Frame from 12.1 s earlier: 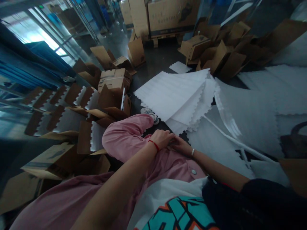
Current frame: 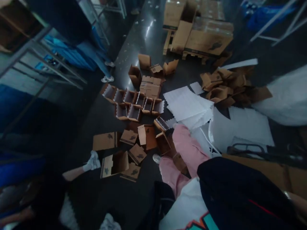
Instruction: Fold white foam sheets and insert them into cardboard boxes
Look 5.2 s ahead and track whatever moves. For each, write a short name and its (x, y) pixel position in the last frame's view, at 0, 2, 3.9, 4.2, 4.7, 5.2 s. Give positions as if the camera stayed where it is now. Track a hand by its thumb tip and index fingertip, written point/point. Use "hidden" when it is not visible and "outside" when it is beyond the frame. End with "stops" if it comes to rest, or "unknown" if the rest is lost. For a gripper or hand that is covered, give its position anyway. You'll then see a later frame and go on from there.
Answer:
foam-lined cardboard box: (161, 124) (158, 125) (145, 120) stops
white notched foam sheet: (185, 103) (185, 103) (185, 103) (185, 103) (185, 103) (185, 111)

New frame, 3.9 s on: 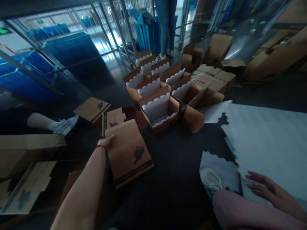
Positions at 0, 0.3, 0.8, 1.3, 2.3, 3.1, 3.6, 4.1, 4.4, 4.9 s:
white notched foam strip: hidden hidden hidden hidden outside hidden hidden (14, 182) (141, 168) (147, 164)
white notched foam sheet: (271, 144) (271, 144) (271, 144) (271, 168) hidden outside stops

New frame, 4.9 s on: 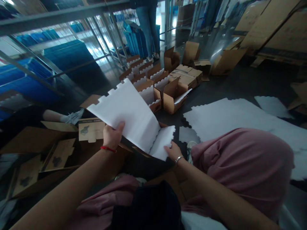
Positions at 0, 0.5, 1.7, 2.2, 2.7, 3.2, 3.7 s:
brown cardboard box with printed lid: (144, 148) (144, 148) (159, 106) stops
white notched foam strip: (137, 123) (151, 131) (156, 104) stops
white notched foam sheet: (225, 118) (225, 118) (225, 118) (230, 119) (224, 126) (239, 140) outside
left hand: (127, 125)/(124, 124) (144, 134)/(138, 122) unknown
right hand: (165, 147)/(165, 145) (161, 146)/(167, 143) (160, 116)/(162, 115) (239, 125)/(240, 126) (249, 128)/(253, 128) (251, 132)/(252, 133) outside

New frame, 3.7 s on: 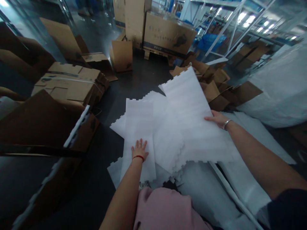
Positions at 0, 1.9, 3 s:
white notched foam sheet: (194, 115) (121, 196) (121, 196)
white notched foam strip: (139, 137) hidden outside

